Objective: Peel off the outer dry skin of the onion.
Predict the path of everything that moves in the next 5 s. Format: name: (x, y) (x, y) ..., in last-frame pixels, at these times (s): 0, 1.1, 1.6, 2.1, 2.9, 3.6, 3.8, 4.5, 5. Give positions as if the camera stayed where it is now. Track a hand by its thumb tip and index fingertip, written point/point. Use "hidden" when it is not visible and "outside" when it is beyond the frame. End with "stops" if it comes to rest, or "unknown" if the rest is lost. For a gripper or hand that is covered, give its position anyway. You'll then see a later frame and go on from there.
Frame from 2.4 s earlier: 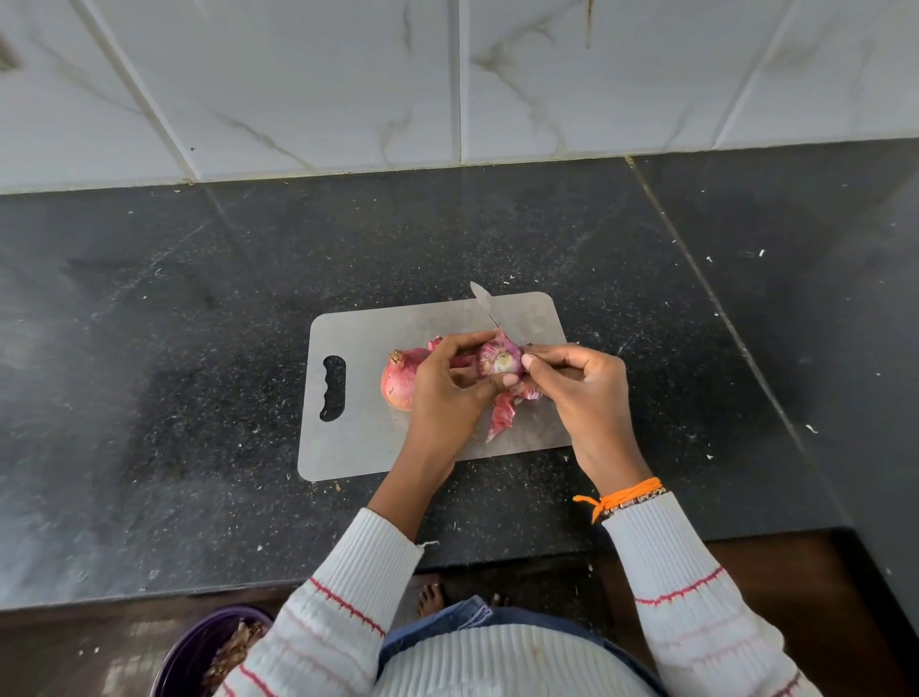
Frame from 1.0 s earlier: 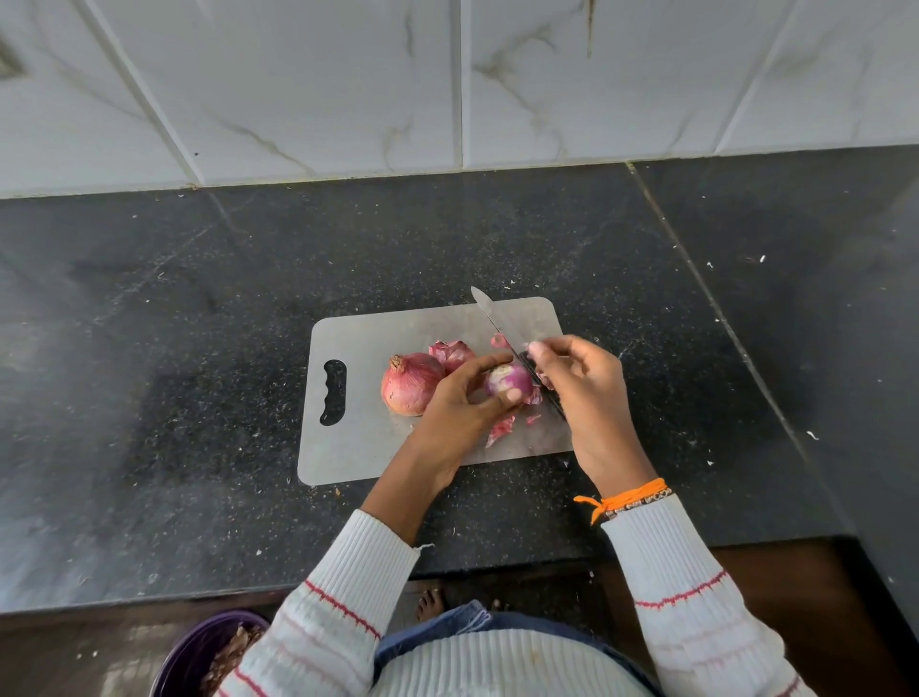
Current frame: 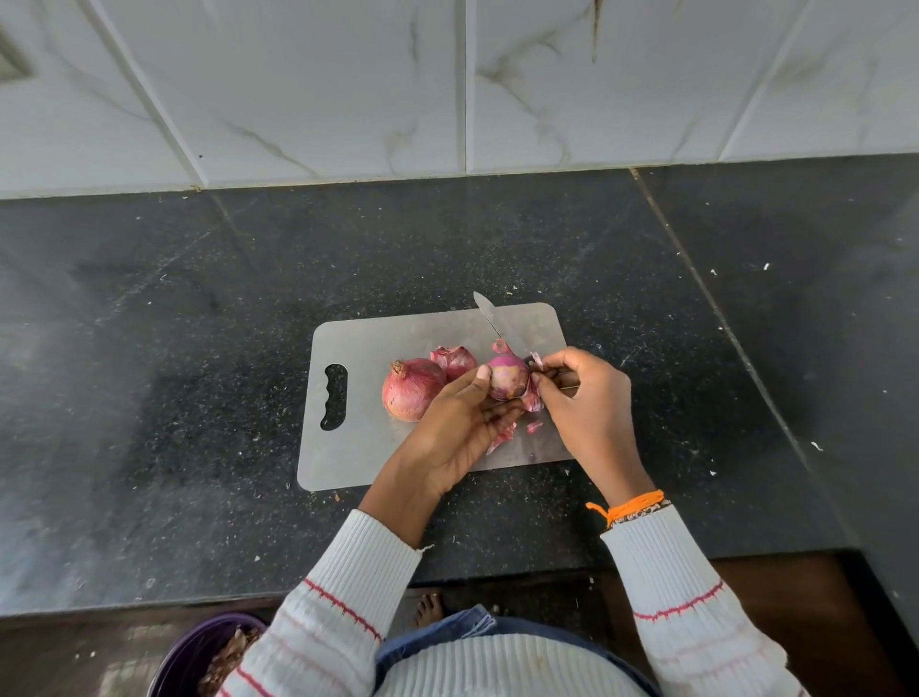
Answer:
left hand: (488, 370)/(519, 372) (492, 354)/(523, 369) (492, 366)/(517, 374) (490, 372)/(499, 363) (511, 385)/(509, 355) (516, 390)/(496, 359) (520, 394)/(499, 362) (521, 397)/(499, 368) (499, 373)/(497, 355)
right hand: (535, 374)/(533, 368) (543, 376)/(545, 367) (538, 368)/(521, 349) (544, 374)/(533, 366) (517, 364)/(520, 356) (517, 363)/(519, 361) (523, 367)/(524, 365) (522, 369)/(523, 365) (537, 372)/(540, 369)

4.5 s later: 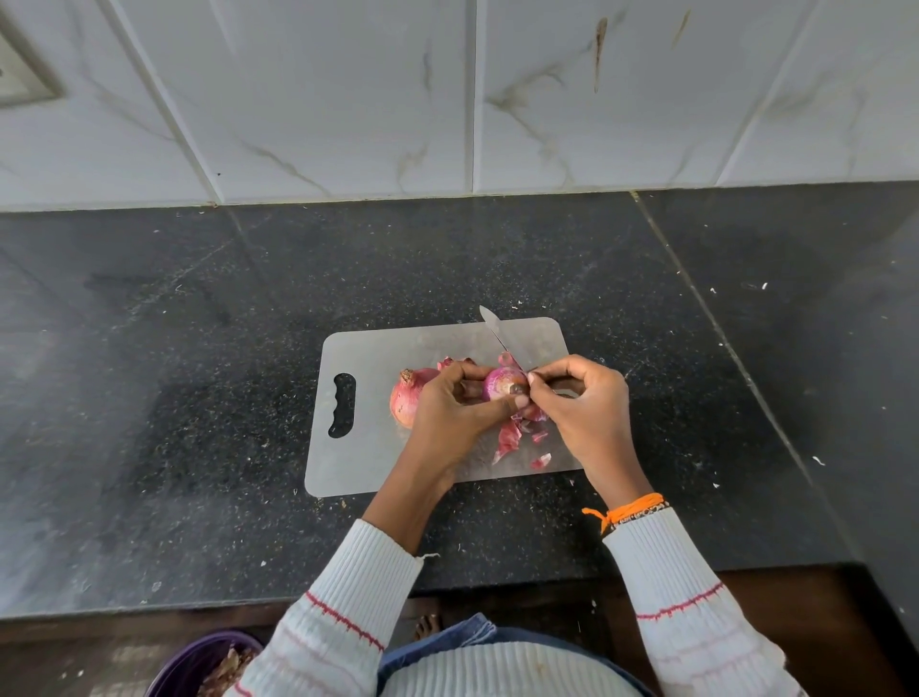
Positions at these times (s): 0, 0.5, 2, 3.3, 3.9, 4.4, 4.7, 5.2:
small purple onion: (505, 385) (503, 373) (522, 385) (521, 380) (540, 386) (533, 386) (518, 389) (509, 393)
left hand: (527, 405)/(505, 378) (506, 381)/(504, 364) (499, 384)/(504, 376) (487, 368)/(497, 373) (500, 391)/(505, 370) (529, 408)/(528, 360) (522, 402)/(513, 368) (523, 407)/(512, 362)
right hand: (529, 378)/(529, 375) (542, 383)/(545, 379) (511, 413)/(515, 354) (534, 364)/(514, 367) (560, 365)/(522, 385) (557, 372)/(531, 392) (538, 387)/(537, 377) (530, 392)/(533, 385)

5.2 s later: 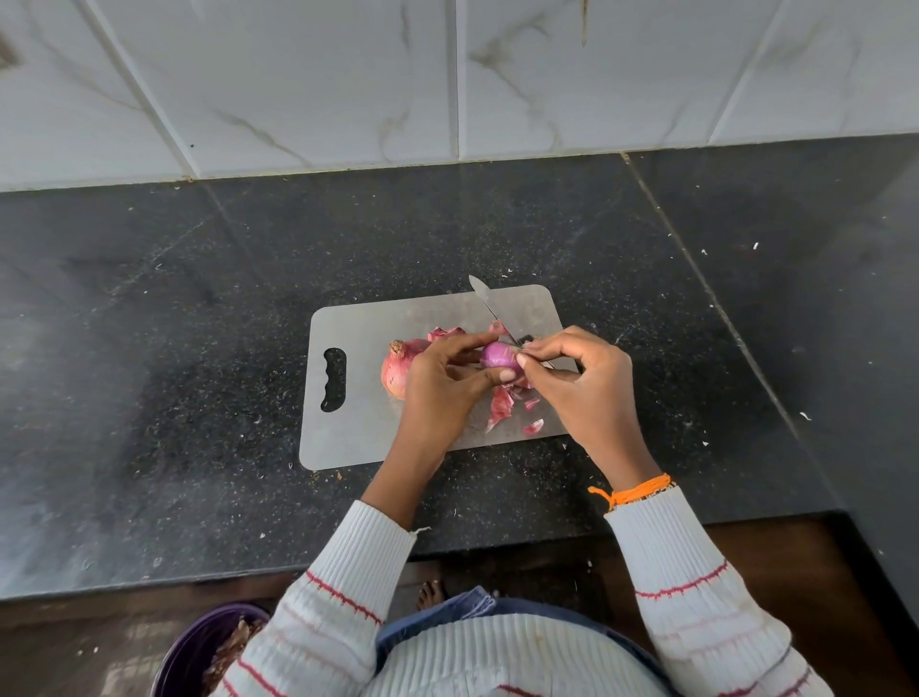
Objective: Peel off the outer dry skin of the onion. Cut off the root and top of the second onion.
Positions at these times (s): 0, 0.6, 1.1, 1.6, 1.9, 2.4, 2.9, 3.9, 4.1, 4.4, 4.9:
small purple onion: (500, 359) (502, 358) (498, 352) (506, 353) (507, 358) (510, 358) (511, 358) (520, 353) (533, 334) (536, 309) (533, 302)
left hand: (514, 373)/(502, 329) (514, 369)/(502, 330) (498, 357)/(498, 346) (482, 346)/(488, 350) (496, 357)/(493, 350) (480, 358)/(484, 358) (495, 355)/(500, 339) (464, 345)/(479, 349) (473, 340)/(487, 365) (495, 361)/(511, 367) (496, 366)/(503, 387)
right hand: (521, 358)/(523, 351) (525, 350)/(523, 344) (515, 353)/(513, 343) (506, 378)/(515, 334) (505, 376)/(512, 334) (505, 383)/(511, 331) (501, 372)/(511, 324) (518, 370)/(521, 333) (544, 326)/(521, 333) (530, 302)/(544, 301) (533, 308)/(549, 290)

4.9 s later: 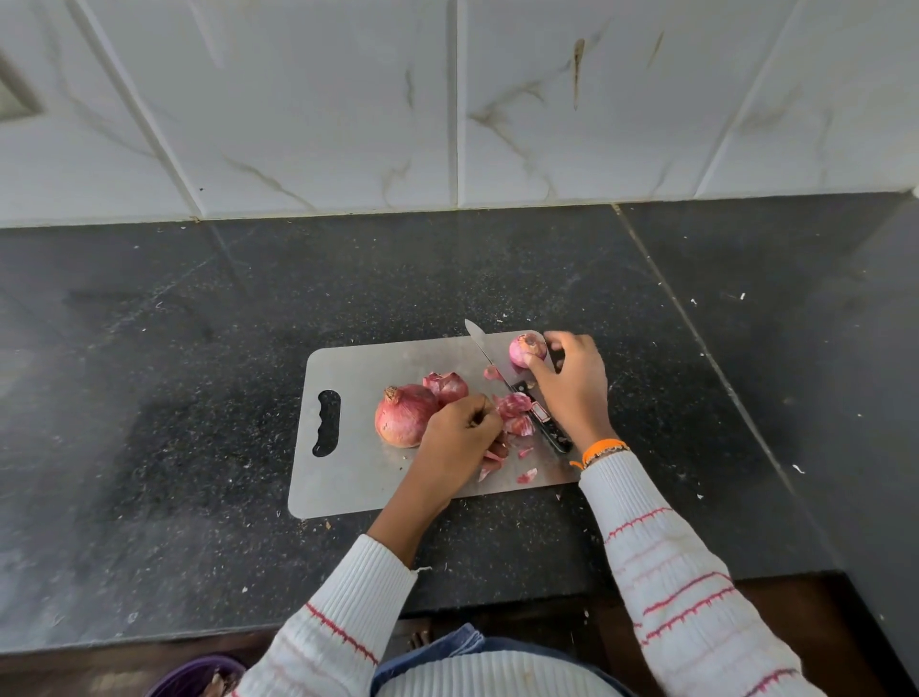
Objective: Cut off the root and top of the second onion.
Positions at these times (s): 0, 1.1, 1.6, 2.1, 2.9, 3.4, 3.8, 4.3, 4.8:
large red onion: (405, 415) (406, 413) (406, 410) (353, 403) (397, 394) (456, 387) (450, 375) (445, 367) (443, 364)
black-handled knife: (517, 385) (490, 382) (512, 403) (442, 403) (460, 386) (498, 401) (500, 403) (490, 401) (497, 408)
pile of onion skins: (507, 423) (507, 423) (474, 426) (410, 423) (382, 417) (368, 414) stops
left hand: (490, 414)/(496, 435) (428, 438)/(380, 386) (444, 431)/(390, 385) (399, 418)/(342, 377) (434, 422)/(389, 357) (473, 409)/(439, 350) (457, 371)/(439, 361) (460, 363)/(441, 359) (462, 365)/(444, 364)
right hand: (528, 355)/(543, 337) (489, 414)/(505, 386) (519, 437)/(526, 402) (441, 430)/(453, 409) (475, 410)/(465, 393) (500, 427)/(489, 411) (500, 423)/(501, 429) (492, 428)/(491, 428) (501, 417)/(478, 428)

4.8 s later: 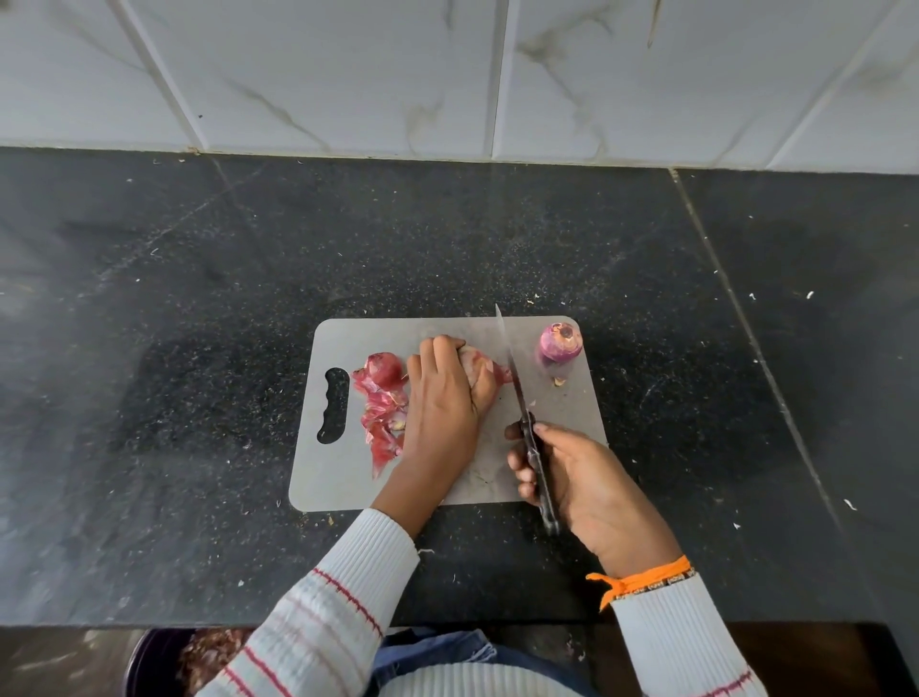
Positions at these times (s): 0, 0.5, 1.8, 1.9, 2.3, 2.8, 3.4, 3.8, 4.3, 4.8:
large red onion: (472, 374) (475, 376) (466, 387) (466, 388) (472, 390) (466, 384) (463, 374) (466, 365) (454, 365) (456, 365)
black-handled knife: (526, 418) (528, 409) (524, 380) (528, 364) (502, 361) (494, 356) (519, 357) (517, 384) (491, 387) (504, 372)
left hand: (489, 362)/(467, 354) (491, 362)/(468, 360) (475, 376)/(454, 343) (474, 384)/(458, 351) (485, 428)/(467, 351) (494, 417)/(458, 345) (480, 376)/(460, 338) (482, 354)/(462, 337) (464, 346)/(446, 347) (463, 344)/(445, 329)
right hand: (527, 423)/(501, 435) (525, 422)/(517, 438) (527, 408)/(532, 396) (516, 403)/(527, 375) (502, 393)/(494, 366) (499, 381)/(495, 380) (499, 381)/(496, 381) (526, 391)/(508, 431) (498, 393)/(492, 434) (514, 384)/(511, 408)

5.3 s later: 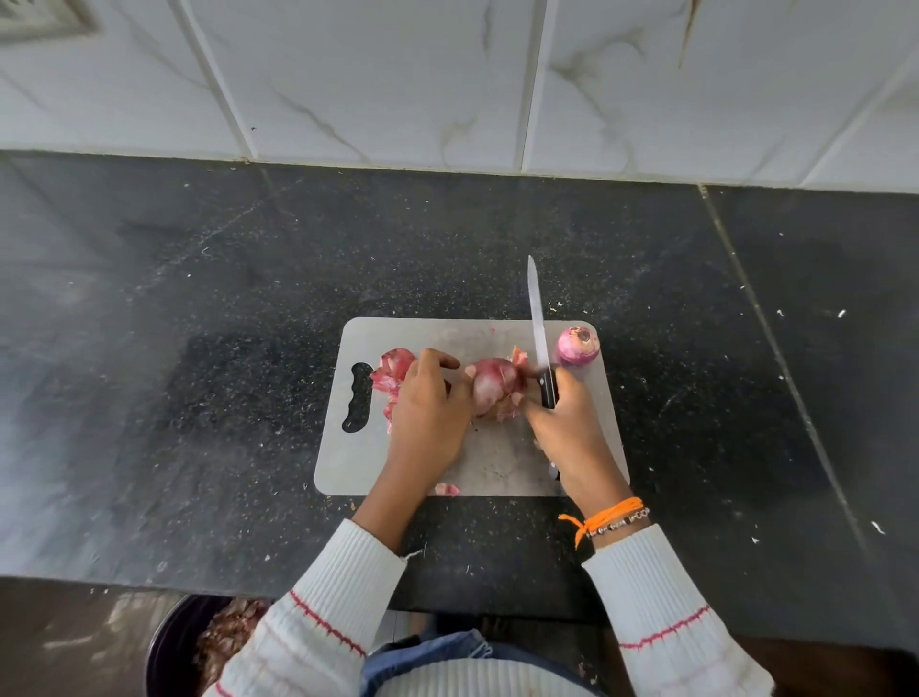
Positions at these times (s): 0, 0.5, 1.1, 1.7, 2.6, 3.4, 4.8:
large red onion: (492, 385) (491, 396) (511, 380) (510, 378) (500, 372) (495, 393) (500, 391)
black-handled knife: (544, 364) (543, 362) (547, 404) (540, 398) (522, 379) (549, 380) (531, 401)
left hand: (462, 362)/(454, 361) (503, 386)/(485, 347) (530, 375)/(508, 351) (522, 367)/(505, 351) (511, 355)/(495, 356) (498, 385)/(480, 350) (521, 390)/(500, 363)
right hand: (513, 389)/(513, 374) (536, 362)/(521, 374) (558, 417)/(538, 448) (549, 410)/(532, 442) (523, 389)/(519, 413) (544, 386)/(534, 406) (539, 413)/(533, 446)

